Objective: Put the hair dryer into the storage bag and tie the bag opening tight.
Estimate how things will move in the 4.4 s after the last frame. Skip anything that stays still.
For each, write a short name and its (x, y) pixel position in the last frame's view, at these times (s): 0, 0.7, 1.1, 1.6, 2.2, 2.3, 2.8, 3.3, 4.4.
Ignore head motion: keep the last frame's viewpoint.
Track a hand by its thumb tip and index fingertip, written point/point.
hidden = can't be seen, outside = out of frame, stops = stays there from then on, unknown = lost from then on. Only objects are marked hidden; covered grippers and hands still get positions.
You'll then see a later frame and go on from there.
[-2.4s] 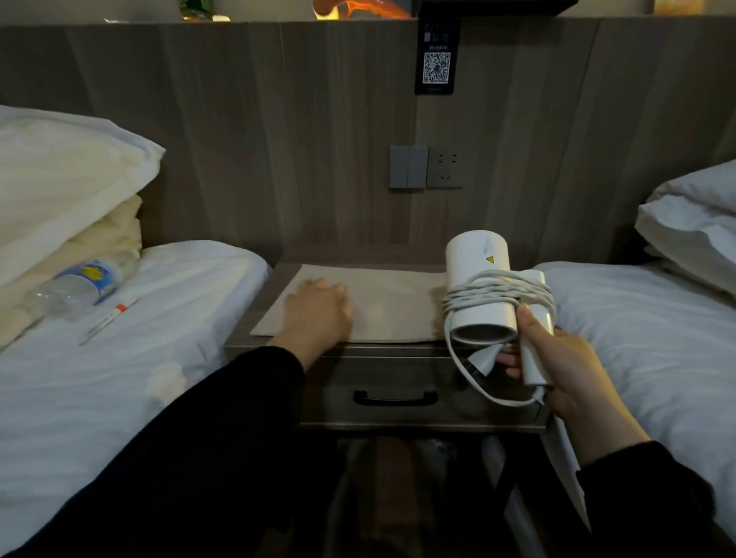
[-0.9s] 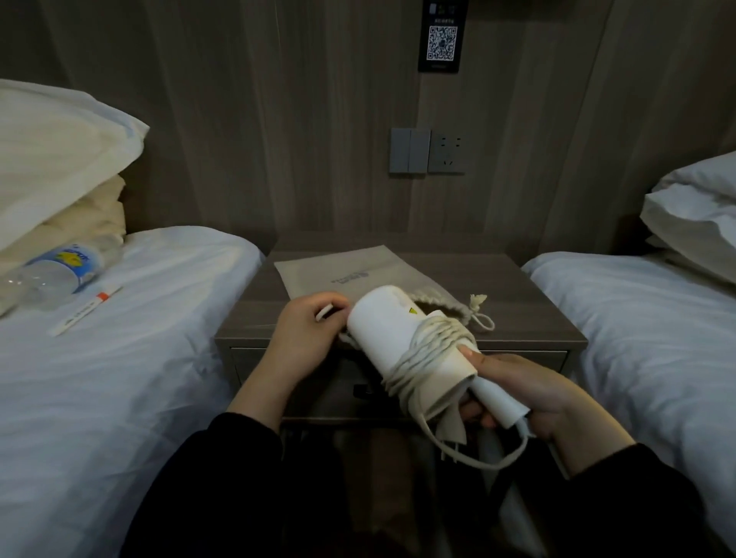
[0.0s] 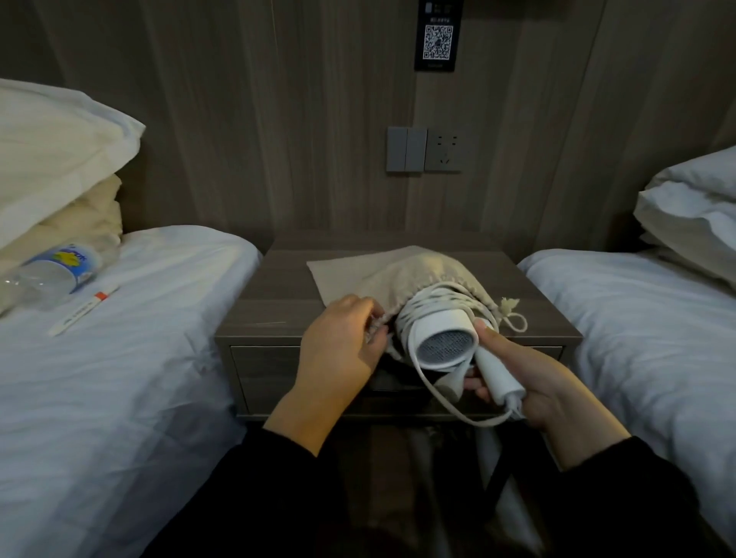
white hair dryer: (451, 334) (441, 346) (419, 337) (419, 314) (425, 317) (424, 317) (419, 317) (395, 316) (392, 309)
beige drawstring storage bag: (393, 280) (382, 285) (363, 279) (368, 276) (370, 282) (369, 281) (372, 280) (363, 278) (363, 275)
left hand: (384, 323)/(378, 320) (391, 329)/(395, 301) (373, 310)/(399, 279) (388, 321)/(370, 271) (418, 349)/(382, 280) (416, 350)/(381, 280) (388, 334)/(378, 283) (367, 326)/(354, 306) (337, 317)/(338, 315)
right hand: (468, 322)/(455, 347) (454, 324)/(451, 353) (418, 309)/(408, 316) (437, 289)/(431, 289) (445, 340)/(475, 272) (443, 347)/(466, 265) (437, 314)/(452, 289) (444, 340)/(442, 337) (419, 325)/(442, 248)

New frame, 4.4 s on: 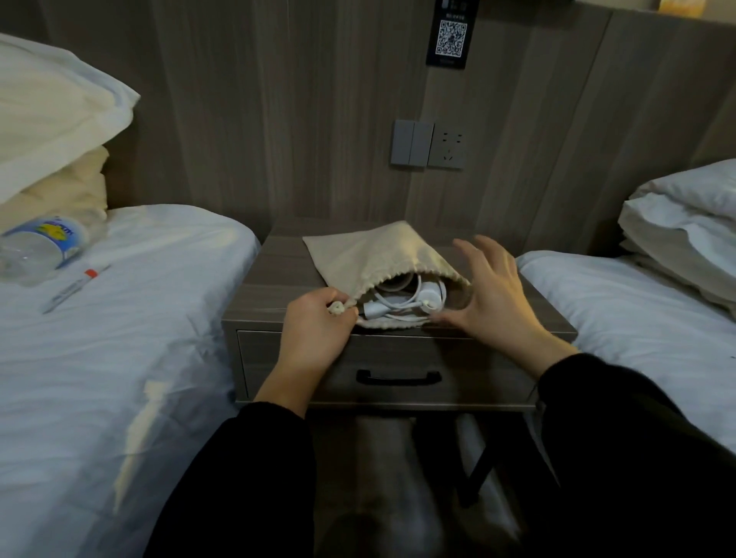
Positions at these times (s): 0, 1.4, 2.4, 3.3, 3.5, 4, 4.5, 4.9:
white hair dryer: (405, 299) (442, 273) hidden hidden hidden hidden hidden hidden
beige drawstring storage bag: (379, 265) (447, 243) (472, 453) outside (438, 535) (444, 453) (429, 459) (438, 444)
left hand: (351, 305)/(352, 303) (378, 216)/(378, 218) (346, 298)/(366, 313) (481, 491)/(460, 490) (476, 468)/(445, 473) (462, 398)/(463, 380) (414, 366)/(406, 394) (391, 358)/(401, 384)
right hand: (431, 315)/(456, 242) (529, 235)/(524, 256) (633, 312)/(638, 339) (529, 321)/(530, 331) (551, 365)/(532, 358) (474, 374)/(476, 390) (495, 372)/(499, 397) (520, 367)/(533, 411)

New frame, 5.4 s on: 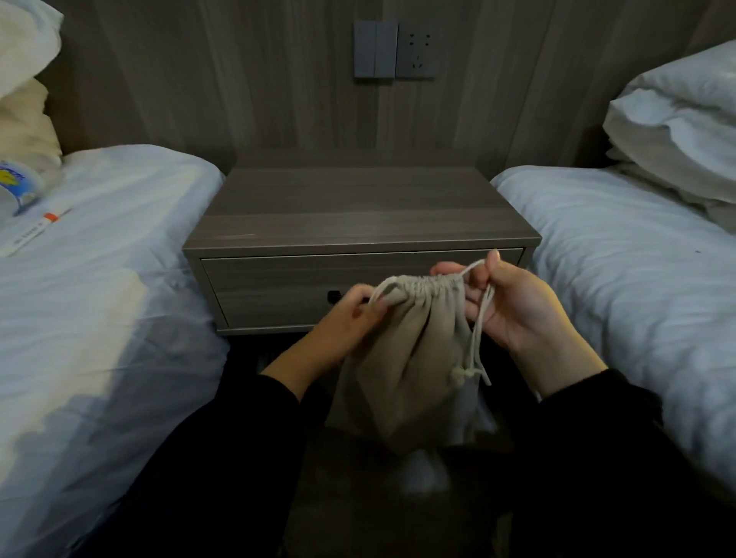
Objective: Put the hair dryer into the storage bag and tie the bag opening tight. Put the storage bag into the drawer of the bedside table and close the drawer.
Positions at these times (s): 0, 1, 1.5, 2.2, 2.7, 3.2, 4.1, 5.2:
beige drawstring storage bag: (412, 366) (388, 352) (388, 359) (453, 335) (478, 382) (406, 291) (365, 297) (360, 287)
wooden drawer with black handle: (351, 282) (351, 282) (351, 282) (350, 281) (324, 366) (372, 367) (372, 367) (376, 358)
left hand: (398, 304)/(395, 303) (359, 278)/(375, 284) (359, 283)/(359, 298) (367, 286)/(369, 310) (380, 302)/(378, 338) (336, 244)/(353, 269) (326, 309)/(332, 286) (350, 349)/(336, 329)
right hand: (483, 249)/(481, 282) (421, 362)/(408, 287) (424, 325)/(423, 288) (488, 308)/(480, 281) (570, 323)/(501, 289) (477, 245)/(461, 254) (408, 293)/(414, 300) (426, 331)/(416, 315)

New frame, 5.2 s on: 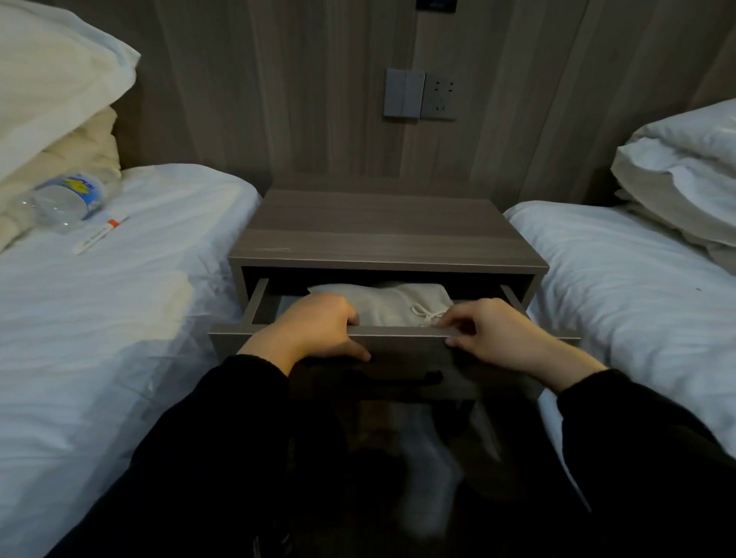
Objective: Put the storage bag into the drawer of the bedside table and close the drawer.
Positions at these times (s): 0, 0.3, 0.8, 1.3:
wooden drawer with black handle: (393, 366) (391, 336) (390, 307) (389, 302)
left hand: (372, 354)/(358, 336) (371, 320)/(362, 292) (367, 287)/(364, 236) (367, 292)/(362, 251)
right hand: (441, 343)/(432, 328) (441, 311)/(441, 302) (427, 303)/(437, 257) (424, 297)/(435, 258)

